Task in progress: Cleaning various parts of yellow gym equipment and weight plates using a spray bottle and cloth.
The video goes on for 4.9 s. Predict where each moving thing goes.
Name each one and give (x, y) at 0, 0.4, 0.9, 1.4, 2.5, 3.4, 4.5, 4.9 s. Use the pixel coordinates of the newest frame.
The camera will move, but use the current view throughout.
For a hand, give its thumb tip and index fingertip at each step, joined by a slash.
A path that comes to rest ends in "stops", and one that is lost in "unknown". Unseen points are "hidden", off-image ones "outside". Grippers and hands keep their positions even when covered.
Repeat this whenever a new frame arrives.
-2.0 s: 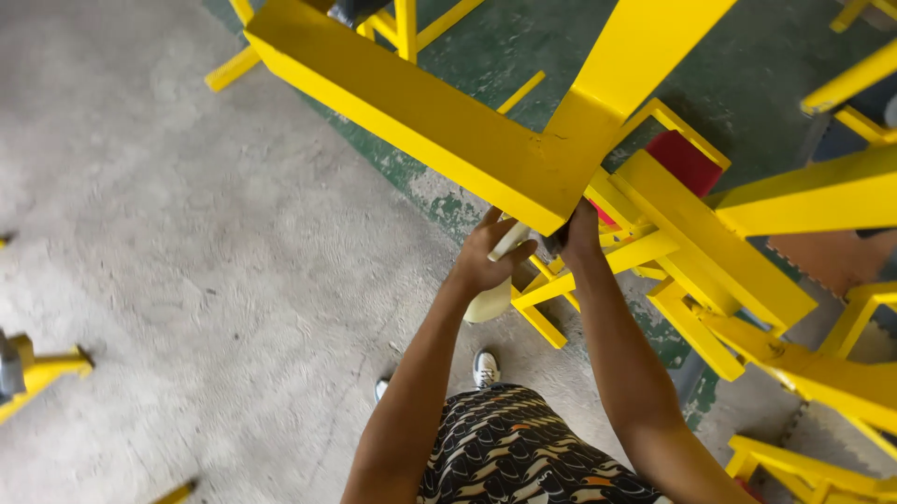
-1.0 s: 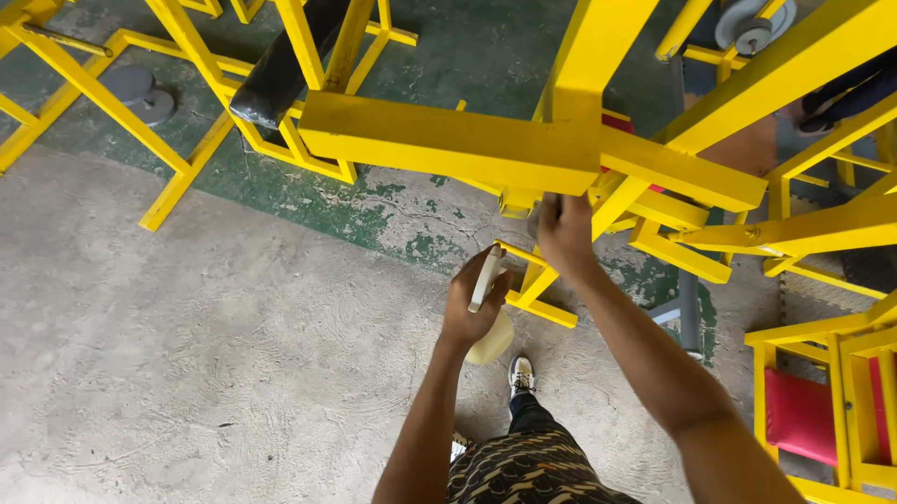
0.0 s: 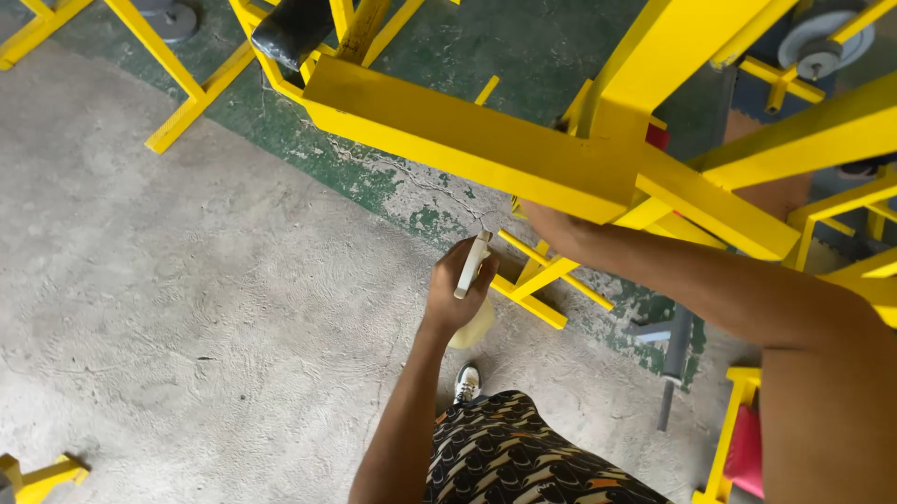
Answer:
spray bottle with white trigger: (472, 295) (490, 276) (469, 263) (407, 275) (401, 308) (280, 214) (228, 213) (141, 206)
gray-brown cleaning cloth: hidden hidden (513, 220) (519, 266) (479, 124) (423, 112) (365, 117) (253, 117)
left hand: (493, 262)/(488, 243) (511, 243)/(504, 226) (495, 234)/(490, 219) (440, 253)/(449, 233) (425, 268)/(430, 237) (311, 185)/(313, 157) (260, 187)/(270, 162) (156, 159)/(166, 140)
right hand: (530, 196)/(530, 190) (516, 220)/(511, 204) (527, 224)/(516, 204) (528, 266)/(535, 246) (426, 144)/(414, 80) (365, 128)/(340, 61) (284, 147)/(263, 109) (211, 136)/(168, 108)

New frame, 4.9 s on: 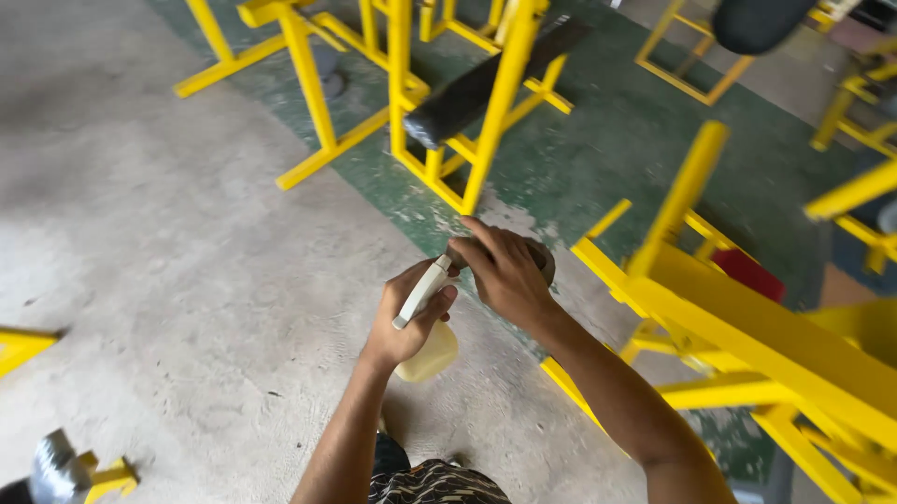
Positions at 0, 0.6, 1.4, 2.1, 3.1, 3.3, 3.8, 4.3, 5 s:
spray bottle with white trigger: (425, 325) (237, 231) (246, 103) (276, 55) (233, 10) (236, 1) (259, 1) (254, 0) (224, 0)
gray-brown cleaning cloth: (521, 260) (346, 184) (350, 91) (359, 51) (330, 52) (329, 52) (312, 31) (311, 38) (311, 25)
left hand: (453, 290)/(456, 270) (257, 200)/(252, 186) (253, 86)/(254, 72) (294, 33)/(289, 43) outside outside outside outside outside
right hand: (473, 264)/(456, 239) (341, 189)/(343, 151) (350, 77)/(359, 64) (356, 36)/(366, 42) (324, 48)/(339, 48) (319, 35)/(327, 52) (312, 44)/(316, 22) (302, 29)/(311, 39) (307, 38)/(308, 13)

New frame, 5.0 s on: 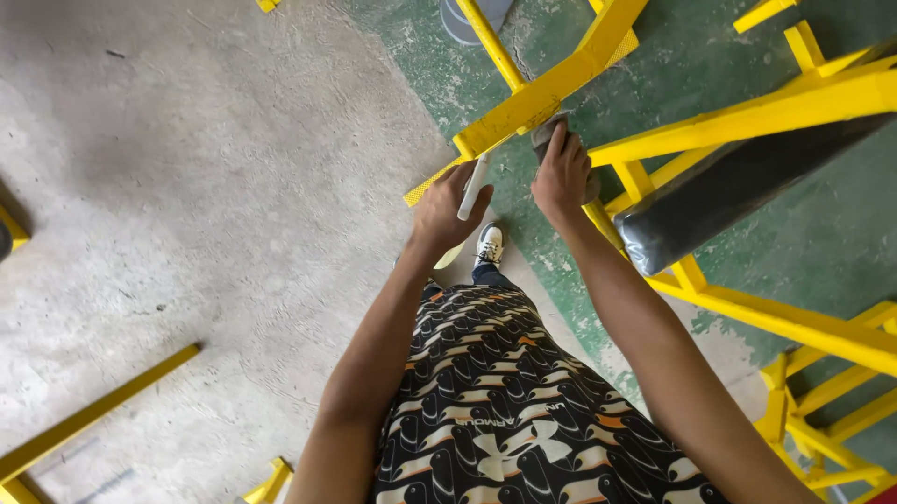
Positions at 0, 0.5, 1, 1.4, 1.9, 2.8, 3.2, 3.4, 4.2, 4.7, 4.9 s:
spray bottle with white trigger: (460, 218) (404, 239) (420, 218) (436, 204) (450, 206) (434, 199) (426, 209) (416, 226) (417, 195) (407, 151) (401, 126)
gray-brown cleaning cloth: (559, 147) (512, 163) (507, 125) (504, 136) (502, 152) (502, 141) (500, 124) (488, 129) (496, 116) (492, 121) (497, 108)
left hand: (488, 190)/(479, 163) (421, 216)/(412, 193) (430, 201)/(423, 186) (444, 188)/(436, 176) (456, 193)/(450, 183) (444, 184)/(438, 170) (440, 194)/(434, 175) (433, 211)/(427, 189) (440, 170)/(432, 145) (430, 121)/(420, 91) (428, 97)/(420, 62)
right hand: (544, 165)/(562, 125) (488, 191)/(476, 174) (502, 141)/(492, 124) (493, 147)/(485, 133) (493, 160)/(485, 149) (498, 141)/(499, 128) (489, 134)/(489, 114) (487, 134)/(486, 114) (471, 141)/(488, 93) (443, 148)/(463, 146) (450, 141)/(458, 105)

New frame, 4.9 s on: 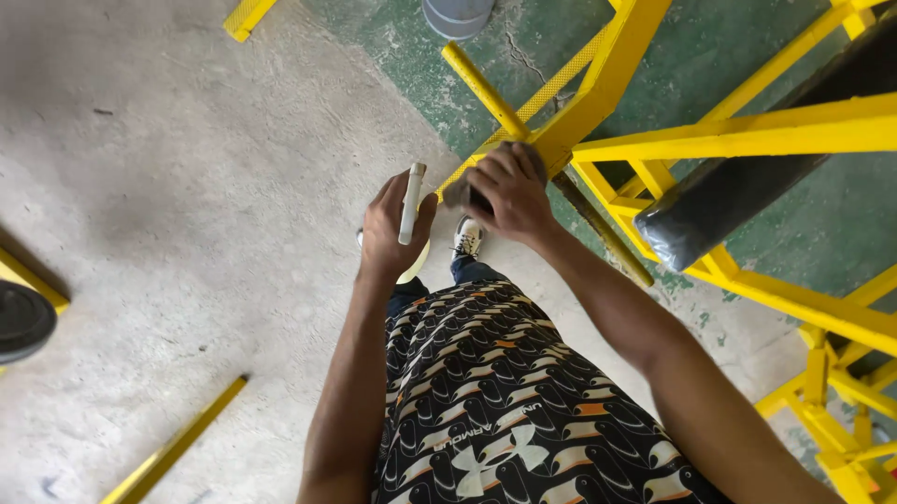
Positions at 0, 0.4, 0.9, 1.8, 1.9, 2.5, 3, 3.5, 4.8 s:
spray bottle with white trigger: (411, 234) (384, 192) (327, 168) (327, 105) (344, 84) outside outside outside outside
gray-brown cleaning cloth: (502, 179) (482, 188) (498, 203) (501, 92) (495, 82) (474, 84) (492, 71) (556, 133) outside
left hand: (432, 199)/(419, 167) (417, 169)/(417, 139) (371, 157)/(386, 129) (373, 97)/(388, 69) (390, 75)/(406, 48) outside outside outside outside
right hand: (459, 219)/(461, 181) (450, 211)/(465, 177) (492, 187)/(532, 197) (489, 57)/(507, 90) (490, 45)/(495, 99) (468, 53)/(470, 106) (489, 46)/(489, 83) (562, 122)/(586, 158) outside

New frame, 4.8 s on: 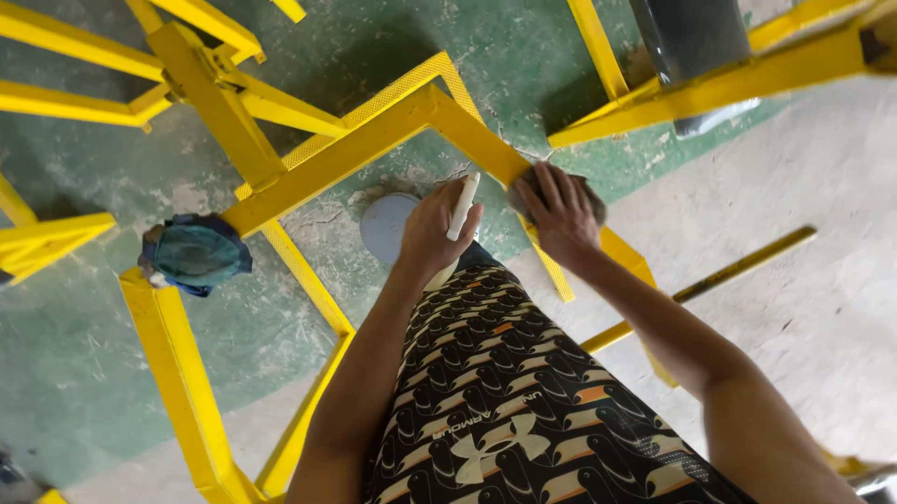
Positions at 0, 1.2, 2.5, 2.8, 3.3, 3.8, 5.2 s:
spray bottle with white trigger: (450, 235) (367, 238) (201, 321) (196, 320) (204, 258) (231, 211) (243, 280)
gray-brown cleaning cloth: (556, 199) (341, 149) (197, 222) (189, 212) (169, 105) (185, 10) (355, 140)
blue-green cloth bundle: (195, 253) (195, 253) (199, 248) (216, 241) (201, 152) (221, 67) (192, 67)
left hand: (479, 206)/(472, 185) (355, 201)/(344, 195) (185, 289)/(173, 279) (181, 288)/(165, 280) (186, 224)/(166, 211) (214, 172)/(198, 160) (241, 247)/(228, 233)
right hand: (536, 213)/(518, 179) (328, 178)/(333, 146) (199, 241)/(184, 208) (203, 233)/(189, 201) (186, 143)/(162, 108) (193, 39)/(179, 0) (324, 143)/(359, 140)

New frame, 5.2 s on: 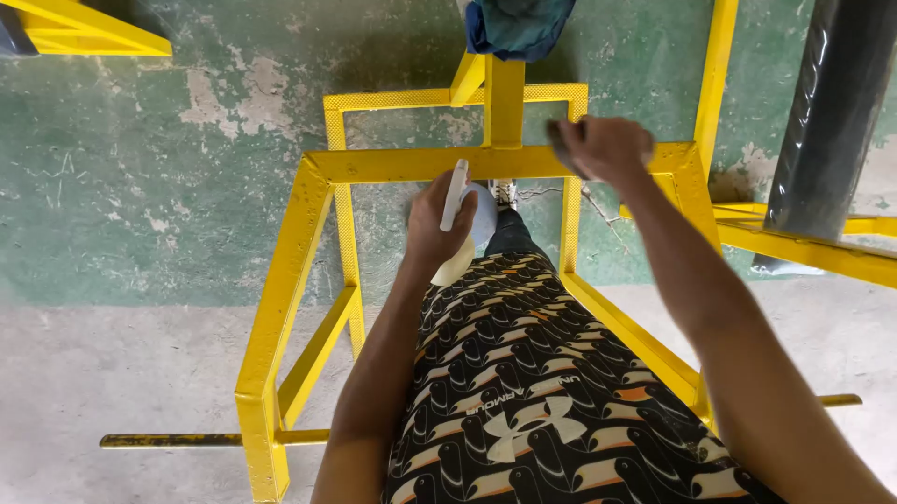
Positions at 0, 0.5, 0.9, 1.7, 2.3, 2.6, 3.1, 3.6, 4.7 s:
spray bottle with white trigger: (453, 227) (439, 226) (429, 227) (436, 225) (489, 191) (523, 191) (489, 203) (445, 259) (338, 370)
gray-brown cleaning cloth: (582, 146) (557, 162) (401, 160) (478, 127) (518, 121) (511, 116) (519, 115) (392, 168) (323, 173)
left hand: (474, 197)/(464, 176) (459, 193)/(449, 175) (434, 188)/(425, 182) (445, 187)/(432, 173) (505, 156)/(491, 139) (535, 153)/(520, 136) (489, 166)/(472, 161) (435, 227)/(418, 223) (329, 341)/(313, 331)
right hand: (556, 133)/(577, 145) (526, 179)/(519, 162) (414, 181)/(384, 144) (461, 146)/(485, 144) (524, 100)/(514, 116) (516, 108)/(504, 100) (521, 142)/(501, 94) (421, 186)/(366, 165) (306, 164)/(295, 145)

